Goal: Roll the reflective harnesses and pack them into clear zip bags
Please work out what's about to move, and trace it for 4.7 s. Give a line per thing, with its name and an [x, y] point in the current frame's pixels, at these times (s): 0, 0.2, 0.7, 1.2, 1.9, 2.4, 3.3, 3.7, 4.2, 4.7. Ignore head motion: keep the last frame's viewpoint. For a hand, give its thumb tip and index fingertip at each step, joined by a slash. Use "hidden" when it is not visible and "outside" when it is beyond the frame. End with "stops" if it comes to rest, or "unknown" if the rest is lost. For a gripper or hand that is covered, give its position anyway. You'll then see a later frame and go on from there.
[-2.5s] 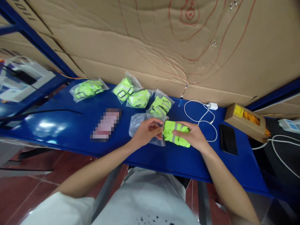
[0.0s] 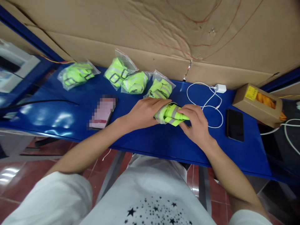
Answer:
neon yellow reflective harness: [172, 114] [171, 119] [167, 124] [162, 131] [161, 128] [160, 125] [162, 129] [162, 129] [163, 130] [165, 133]
clear zip bag: [157, 112] [158, 116] [166, 121] [163, 127] [159, 123] [158, 119] [161, 123] [162, 124] [163, 125] [164, 128]
left hand: [166, 116]/[172, 102] [173, 116]/[177, 109] [190, 118]/[188, 111] [179, 104]/[185, 102] [172, 113]/[174, 113] [166, 105]/[170, 106] [164, 101]/[172, 104] [164, 100]/[172, 104] [164, 100]/[171, 104] [167, 104]/[176, 107]
right hand: [178, 121]/[176, 112] [177, 121]/[171, 113] [184, 118]/[176, 109] [175, 124]/[170, 108] [177, 120]/[172, 106] [178, 114]/[182, 120] [178, 115]/[179, 116] [179, 117]/[180, 119] [179, 116]/[182, 118] [177, 118]/[180, 120]

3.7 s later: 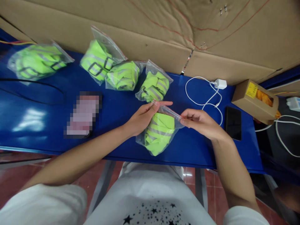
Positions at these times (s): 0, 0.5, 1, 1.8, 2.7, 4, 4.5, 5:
neon yellow reflective harness: [159, 133] [160, 133] [163, 138] [163, 143] [163, 151] [66, 59] [68, 61] [87, 63]
clear zip bag: [160, 129] [160, 130] [162, 134] [163, 139] [164, 148] [64, 55] [67, 58] [86, 60]
neon yellow reflective harness: [38, 62] [38, 62] [38, 62] [38, 62] [38, 62] [38, 62] [46, 62] [65, 49]
clear zip bag: [40, 61] [40, 61] [40, 61] [40, 61] [40, 61] [40, 61] [44, 59] [64, 46]
left hand: [162, 101]/[170, 104] [161, 101]/[170, 104] [166, 107]/[175, 108] [178, 128]/[176, 105] [181, 141]/[183, 115] [55, 58]/[41, 50] [46, 58]/[44, 56] [78, 69]/[73, 57]
right hand: [179, 120]/[180, 122] [179, 119]/[182, 120] [176, 122]/[180, 123] [172, 123]/[175, 125] [169, 122]/[168, 122] [173, 117]/[171, 110] [173, 117]/[171, 110] [172, 115]/[170, 109]

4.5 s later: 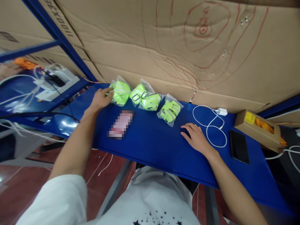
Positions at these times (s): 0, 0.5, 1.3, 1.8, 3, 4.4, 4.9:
neon yellow reflective harness: [121, 92] [131, 94] [127, 94] stops
clear zip bag: [121, 91] [131, 92] [127, 92] stops
neon yellow reflective harness: [170, 111] [170, 111] [178, 106] [186, 115] [179, 114] hidden [174, 118]
clear zip bag: [170, 109] [170, 109] [180, 104] [183, 115] [176, 114] hidden hidden
neon yellow reflective harness: [109, 92] [122, 87] [117, 91] stops
clear zip bag: [109, 91] [122, 86] [116, 90] stops
left hand: [113, 91]/[111, 90] [127, 97]/[126, 91] [183, 123]/[182, 117] [180, 124]/[177, 127] [166, 113]/[168, 115] [179, 134]/[174, 113] [177, 128]/[169, 108]
right hand: [182, 133]/[181, 128] [181, 131]/[180, 127] [193, 101]/[189, 102] [182, 128]/[178, 125] [192, 118]/[190, 116] unknown

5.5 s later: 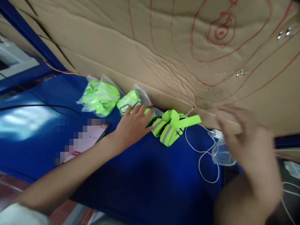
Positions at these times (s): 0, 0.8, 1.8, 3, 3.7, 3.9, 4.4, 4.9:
neon yellow reflective harness: [146, 114] [159, 124] [151, 137] [151, 116] [174, 136] [182, 143] [178, 125] [170, 133]
clear zip bag: [149, 114] [162, 122] [153, 142] [139, 111] [169, 122] [181, 126] [212, 137] [212, 137]
neon yellow reflective harness: [129, 102] [129, 102] [129, 102] [129, 102] [129, 102] [129, 102] [129, 102] [136, 100]
clear zip bag: [134, 99] [134, 99] [134, 99] [134, 99] [134, 99] [134, 99] [134, 99] [141, 98]
left hand: [153, 125]/[156, 111] [156, 136]/[156, 129] [159, 147]/[154, 147] [120, 103]/[119, 111] [156, 139]/[160, 129] [161, 152]/[170, 143] [180, 142]/[185, 141] [146, 109]/[145, 94]
right hand: [217, 118]/[216, 108] [171, 123]/[172, 129] [155, 142]/[157, 144] [170, 119]/[170, 123] unknown

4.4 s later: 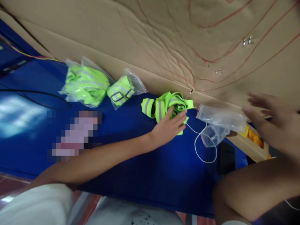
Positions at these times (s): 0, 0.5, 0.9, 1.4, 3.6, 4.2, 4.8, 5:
neon yellow reflective harness: [93, 86] [93, 86] [93, 86] [93, 86] [93, 86] [93, 86] [100, 80] [149, 140]
clear zip bag: [93, 84] [93, 84] [93, 84] [93, 84] [93, 84] [93, 84] [101, 78] [144, 141]
neon yellow reflective harness: [176, 111] [167, 108] stops
neon yellow reflective harness: [121, 91] [128, 87] [141, 110] [141, 129] [176, 139] [170, 126] [169, 140] [169, 140]
clear zip bag: [126, 88] [133, 84] [143, 111] [147, 128] [223, 117] [217, 122] stops
left hand: [178, 128]/[184, 126] [139, 95]/[137, 78] [147, 115]/[149, 106] [159, 136]/[149, 134] [173, 151]/[183, 152] [158, 129]/[163, 126] [114, 89]/[100, 62] [133, 150]/[146, 140]
right hand: [246, 110]/[249, 96] [177, 123]/[173, 116] [157, 113]/[157, 112] [149, 124]/[154, 129] [256, 101]/[266, 94] [189, 138]/[199, 121] [173, 149]/[174, 137] [172, 165]/[175, 145]

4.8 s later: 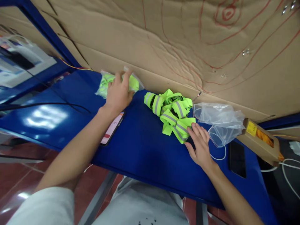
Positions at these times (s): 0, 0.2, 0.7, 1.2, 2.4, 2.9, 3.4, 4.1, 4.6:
neon yellow reflective harness: [127, 84] [166, 130] [161, 143] [158, 143] [181, 126] [174, 122] [171, 119] [168, 122] [168, 122]
clear zip bag: [128, 83] [164, 128] [163, 143] [160, 143] [180, 125] [231, 105] [257, 95] [226, 115] [226, 115]
neon yellow reflective harness: [177, 125] [177, 125] [177, 125] [177, 125] [177, 125] [177, 125] [187, 127] stops
neon yellow reflective harness: [106, 84] [106, 84] [106, 84] [106, 84] [106, 84] [106, 84] [106, 84] [105, 84] [144, 92]
clear zip bag: [105, 84] [105, 84] [105, 84] [105, 84] [105, 84] [105, 84] [105, 84] [104, 84] [145, 91]
left hand: [137, 91]/[130, 70] [155, 135]/[168, 125] [186, 163]/[178, 159] [176, 155]/[174, 158] [139, 131]/[138, 135] [172, 156]/[174, 156] [188, 135]/[194, 124] [138, 92]/[127, 74] [135, 109]/[135, 96]
right hand: [185, 142]/[187, 128] [185, 152]/[188, 134] [181, 154]/[180, 152] [176, 151]/[173, 153] [216, 115]/[220, 113] unknown

